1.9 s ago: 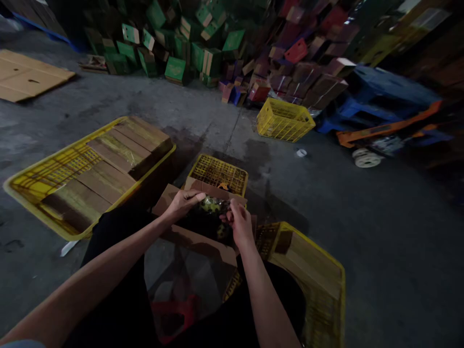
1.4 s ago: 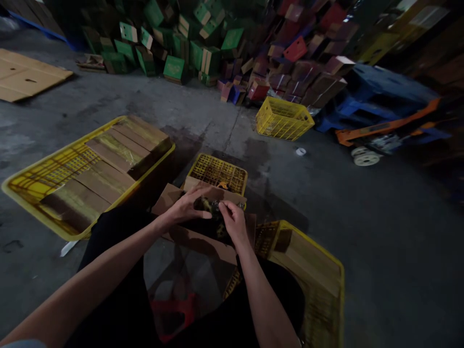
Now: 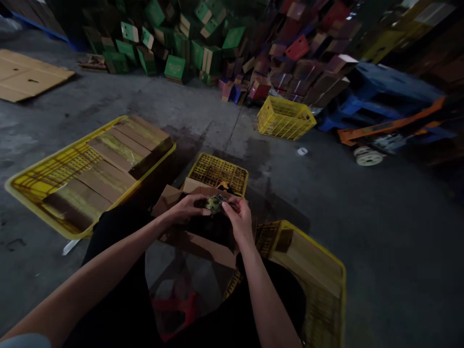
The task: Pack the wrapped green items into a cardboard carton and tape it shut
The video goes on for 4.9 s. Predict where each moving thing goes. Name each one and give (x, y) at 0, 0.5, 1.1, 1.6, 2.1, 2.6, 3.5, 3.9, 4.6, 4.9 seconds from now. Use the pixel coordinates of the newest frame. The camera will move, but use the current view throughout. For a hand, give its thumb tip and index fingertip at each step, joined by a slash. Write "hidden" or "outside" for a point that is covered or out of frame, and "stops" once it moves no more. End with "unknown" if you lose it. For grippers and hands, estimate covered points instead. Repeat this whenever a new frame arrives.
plastic-wrapped green item: (215, 204) (216, 203) (213, 202) (216, 203) (213, 205) (206, 210) hidden hidden hidden hidden
plastic-wrapped green item: hidden hidden hidden hidden hidden hidden (216, 204) (214, 206) (208, 197) (207, 196)
left hand: (211, 212)/(212, 204) (209, 200)/(208, 198) (207, 196)/(203, 198) (208, 202)/(208, 196) (208, 208)/(209, 189) (193, 204)/(197, 193) (210, 204)/(212, 201) (210, 199)/(209, 205) (203, 189)/(204, 189) (205, 193)/(204, 188)
right hand: (225, 202)/(227, 198) (227, 202)/(226, 200) (226, 202)/(225, 200) (228, 206)/(223, 205) (229, 211)/(220, 198) (221, 219)/(216, 205) (228, 204)/(227, 203) (228, 204)/(225, 204) (212, 225)/(207, 222) (219, 217)/(215, 212)

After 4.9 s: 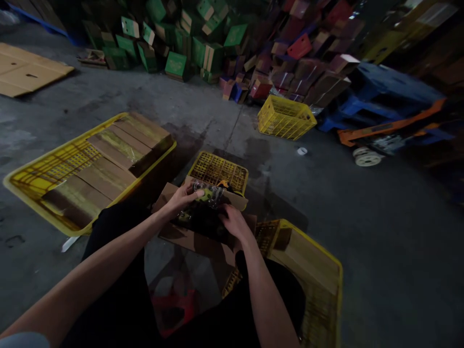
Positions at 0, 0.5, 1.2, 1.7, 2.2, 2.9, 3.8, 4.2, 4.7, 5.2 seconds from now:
plastic-wrapped green item: hidden hidden (223, 211) (216, 201) (216, 209) hidden hidden hidden hidden hidden
plastic-wrapped green item: hidden hidden hidden hidden hidden hidden hidden (216, 217) (219, 206) (219, 205)
left hand: (206, 191)/(205, 186) (206, 193)/(204, 189) (213, 209)/(218, 196) (209, 196)/(210, 196) (212, 202)/(215, 192) (206, 205)/(204, 207) (207, 207)/(205, 208) (207, 204)/(206, 206) (213, 213)/(216, 202) (210, 201)/(206, 199)
right hand: (219, 215)/(215, 210) (213, 221)/(209, 220) (232, 204)/(232, 204) (227, 201)/(222, 195) (225, 200)/(223, 210) (217, 228)/(215, 225) (217, 225)/(219, 217) (225, 212)/(222, 211) (232, 203)/(229, 196) (232, 201)/(233, 201)

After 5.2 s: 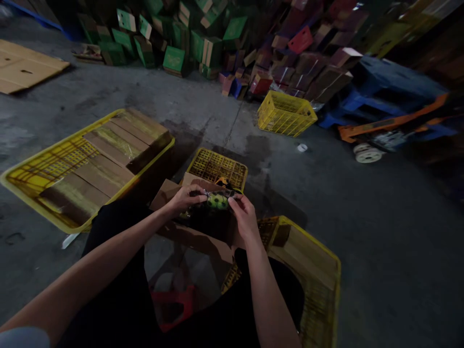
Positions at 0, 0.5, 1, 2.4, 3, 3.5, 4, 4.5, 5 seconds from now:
plastic-wrapped green item: (218, 201) (217, 200) (217, 202) (215, 203) (213, 192) (208, 189) (207, 197) stops
left hand: (209, 197)/(204, 195) (208, 193)/(204, 192) (210, 203)/(213, 195) (212, 204)/(213, 203) (207, 193)/(211, 189) (205, 191)/(207, 186) (207, 201)/(204, 194) unknown
right hand: (230, 198)/(231, 198) (230, 195)/(230, 199) (230, 195)/(229, 195) (232, 196)/(229, 195) (203, 226)/(200, 221) (230, 209)/(228, 214) (231, 208)/(229, 212) (215, 213)/(218, 208) (219, 214)/(214, 211)

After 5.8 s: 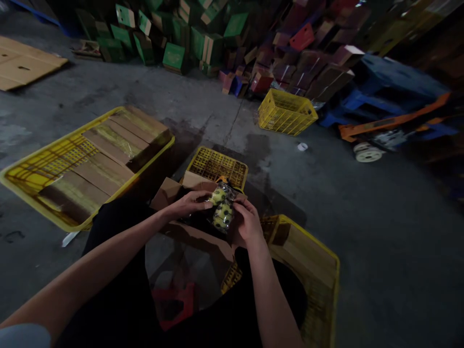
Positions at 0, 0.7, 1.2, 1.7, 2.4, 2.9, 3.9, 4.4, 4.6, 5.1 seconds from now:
plastic-wrapped green item: (222, 208) (218, 202) (212, 213) hidden hidden hidden hidden hidden hidden hidden
left hand: (214, 205)/(218, 199) (212, 205)/(215, 196) (199, 203)/(203, 194) (196, 208)/(203, 207) (194, 217)/(201, 209) (206, 210)/(211, 209) (186, 194)/(192, 190) (190, 202)/(196, 201) (194, 209)/(194, 204) (197, 211)/(196, 204)
right hand: (234, 203)/(236, 202) (229, 200)/(226, 195) (235, 209)/(225, 209) (201, 226)/(202, 205) (230, 211)/(223, 204) (225, 214)/(216, 204) (210, 215)/(212, 212) (215, 212)/(213, 204) (207, 213)/(205, 200) (209, 216)/(209, 205)

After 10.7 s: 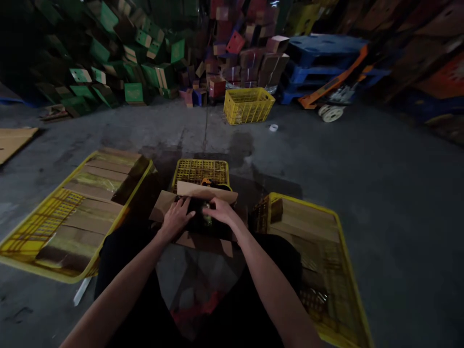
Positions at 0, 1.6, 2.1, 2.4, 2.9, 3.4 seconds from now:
left hand: (192, 212)/(191, 197) (194, 228)/(201, 216) (198, 229)/(204, 222) unknown
right hand: (205, 211)/(208, 205) (213, 231)/(214, 227) (215, 231)/(213, 226) unknown

